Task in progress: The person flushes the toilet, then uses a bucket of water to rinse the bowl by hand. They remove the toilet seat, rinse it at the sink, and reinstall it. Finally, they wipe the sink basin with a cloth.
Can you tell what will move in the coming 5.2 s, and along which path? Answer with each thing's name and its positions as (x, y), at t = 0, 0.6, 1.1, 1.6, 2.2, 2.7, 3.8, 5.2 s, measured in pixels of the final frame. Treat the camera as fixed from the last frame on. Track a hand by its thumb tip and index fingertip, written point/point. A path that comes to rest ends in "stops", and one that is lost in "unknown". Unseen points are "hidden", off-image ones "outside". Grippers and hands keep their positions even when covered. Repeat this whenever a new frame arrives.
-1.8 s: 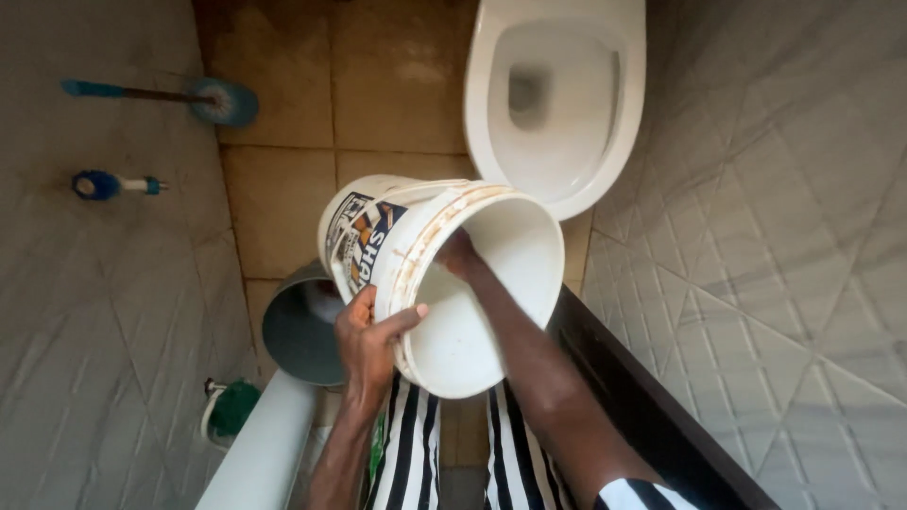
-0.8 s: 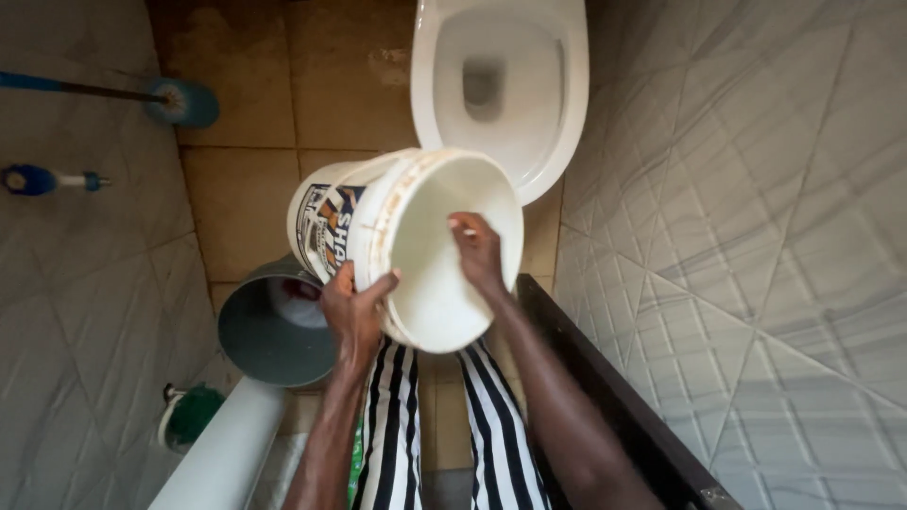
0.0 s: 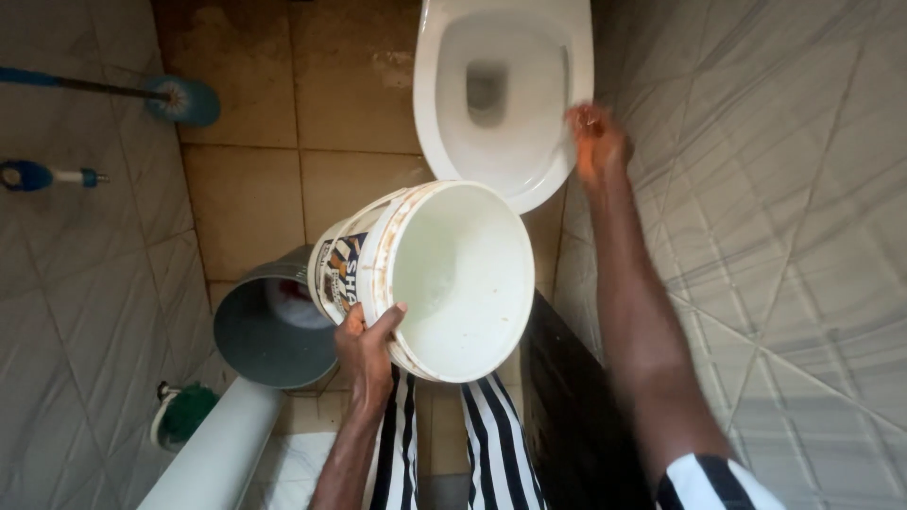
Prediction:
white plastic bucket: (425, 278) (350, 255) (206, 286) (234, 272) (256, 268) (277, 252) (282, 258) (294, 255)
left hand: (396, 312)/(392, 308) (315, 289)/(316, 298) (244, 269)/(242, 266) (277, 250)/(268, 245) (292, 226)/(270, 220) (326, 215)/(298, 201) (317, 218)/(284, 203) (255, 236)/(230, 233)
right hand: (597, 107)/(587, 106) (473, 236)/(465, 239) (355, 237)/(354, 236) (347, 192)/(340, 203) (450, 215)/(444, 193) (365, 193)/(353, 195) (415, 171)/(399, 168) (382, 244)/(385, 235)

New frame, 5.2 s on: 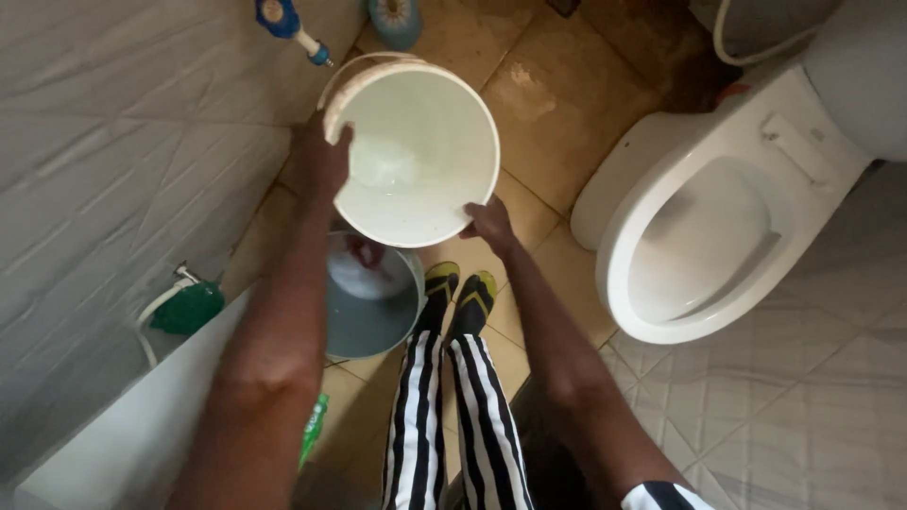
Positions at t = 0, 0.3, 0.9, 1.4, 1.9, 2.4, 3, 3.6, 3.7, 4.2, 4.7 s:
white plastic bucket: (411, 153) (403, 128) (287, 98) stops
left hand: (349, 125)/(319, 110) (339, 91)/(319, 61) (378, 160)/(339, 133) (371, 277)/(358, 263) (252, 490)/(248, 443) unknown
right hand: (469, 202)/(470, 196) (451, 197)/(450, 192) (441, 219)/(454, 214) (493, 310)/(494, 310) (594, 417)/(595, 422) (539, 445)/(536, 424) outside outside outside outside outside

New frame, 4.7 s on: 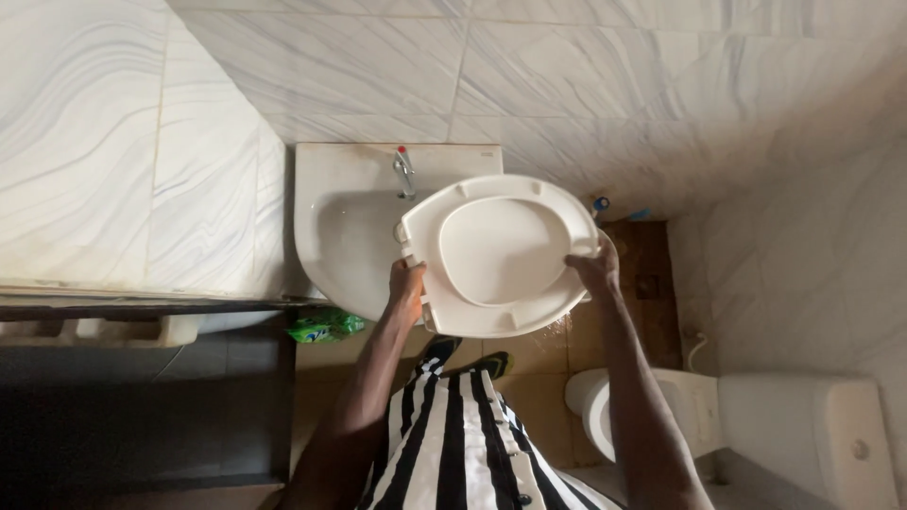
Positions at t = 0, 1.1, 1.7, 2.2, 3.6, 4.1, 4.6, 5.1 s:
white toilet seat ring: (499, 255) (596, 313) (595, 375) hidden (627, 310) (626, 317) hidden hidden
white toilet lid: (503, 252) (628, 276) (659, 320) (637, 313) (631, 307) (630, 315) (655, 351) (666, 415)
left hand: (425, 265)/(424, 261) (513, 215)/(521, 200) (546, 234)/(557, 213) (530, 252)/(539, 225) (564, 303)/(575, 297) (560, 306)/(571, 292) (585, 277)/(593, 263) (598, 304)/(578, 288)
right hand: (566, 262)/(593, 244) (694, 319)/(740, 303) (753, 386)/(797, 369) (763, 398)/(798, 375) (665, 344)/(701, 322) (673, 358)/(711, 340) (708, 432)/(735, 422) (673, 501)/(674, 494)

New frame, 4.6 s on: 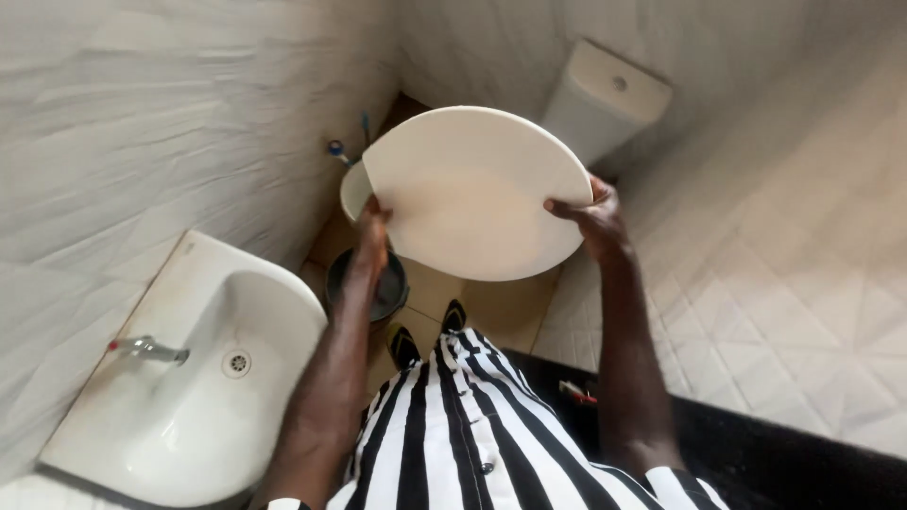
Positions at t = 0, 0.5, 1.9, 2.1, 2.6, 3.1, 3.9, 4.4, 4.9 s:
white toilet seat ring: hidden hidden (613, 162) (626, 183) (576, 217) (564, 216) (561, 220) (557, 221) (565, 223)
white toilet lid: (479, 194) (541, 213) (531, 193) (506, 189) (496, 210) (489, 231) (487, 181) (487, 168) (516, 197)
left hand: (395, 210)/(389, 194) (428, 210)/(411, 216) (504, 189)/(507, 211) (483, 195)/(477, 214) (479, 223)/(472, 247) (472, 244)/(469, 255) (473, 193)/(467, 210) (476, 183)/(459, 195) (495, 203)/(483, 212)
right hand: (544, 206)/(553, 175) (596, 257)/(596, 250) (634, 206)/(617, 210) (667, 222)/(652, 214) (592, 257)/(582, 254) (578, 259)/(567, 256) (572, 263)/(562, 261) stops

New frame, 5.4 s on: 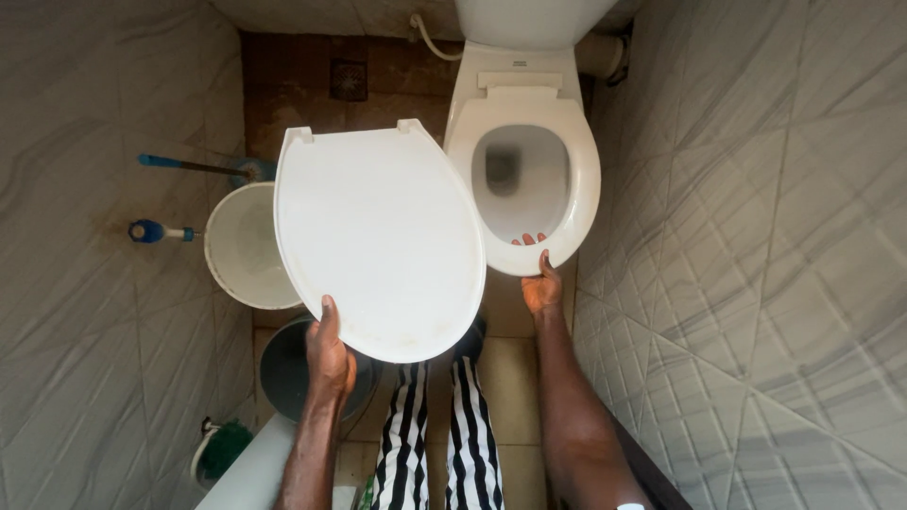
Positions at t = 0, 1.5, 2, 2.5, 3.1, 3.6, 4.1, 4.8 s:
white toilet lid: (380, 242) (377, 241) (390, 256) (371, 305) (482, 249) (497, 216) (491, 205) (470, 199)
left hand: (329, 306)/(350, 298) (331, 309)/(355, 304) (382, 288)/(401, 295) (501, 254)/(497, 259) (435, 267)/(432, 249) (441, 246)/(435, 233) (438, 248)/(423, 224) (436, 253)/(420, 233)
right hand: (546, 249)/(539, 235) (518, 252)/(537, 259) (420, 350)/(436, 286) (511, 293)/(516, 279) (549, 282)/(550, 264) (533, 262)/(537, 247) (520, 253)/(514, 252) (491, 267)/(527, 242)

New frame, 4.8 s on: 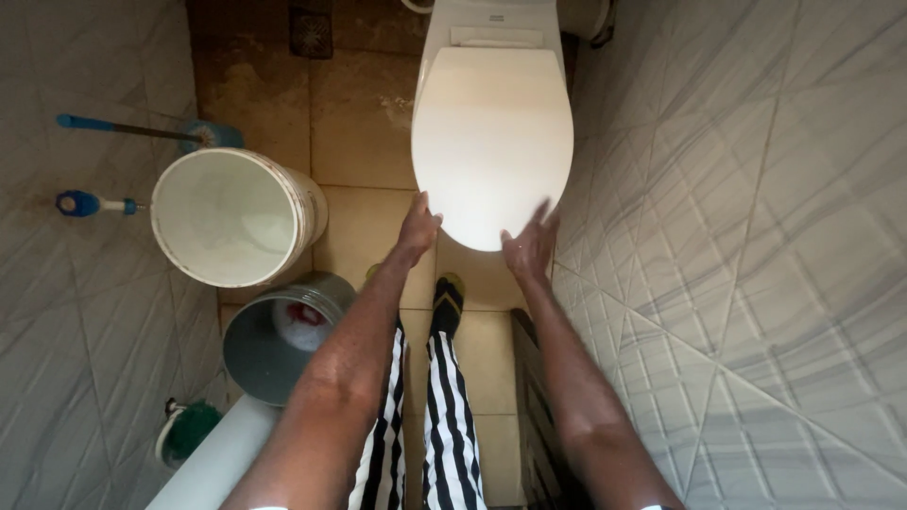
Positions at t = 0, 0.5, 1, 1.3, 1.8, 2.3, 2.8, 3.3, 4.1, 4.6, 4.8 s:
white toilet lid: (493, 147) (469, 124) (468, 123) (425, 120) stops
left hand: (440, 213)/(422, 191) (440, 197)/(423, 168) (445, 199)/(419, 168) (436, 224)/(439, 188) (439, 226)/(440, 188) (456, 269)/(438, 231) (431, 289)/(416, 255) (234, 379)/(210, 334) outside outside outside
right hand: (502, 231)/(544, 204) (509, 202)/(542, 138) (511, 204)/(543, 142) (491, 222)/(520, 167) (486, 225)/(509, 169) (484, 248)/(510, 205) (461, 264)/(477, 213) (284, 368)/(290, 292) outside outside outside

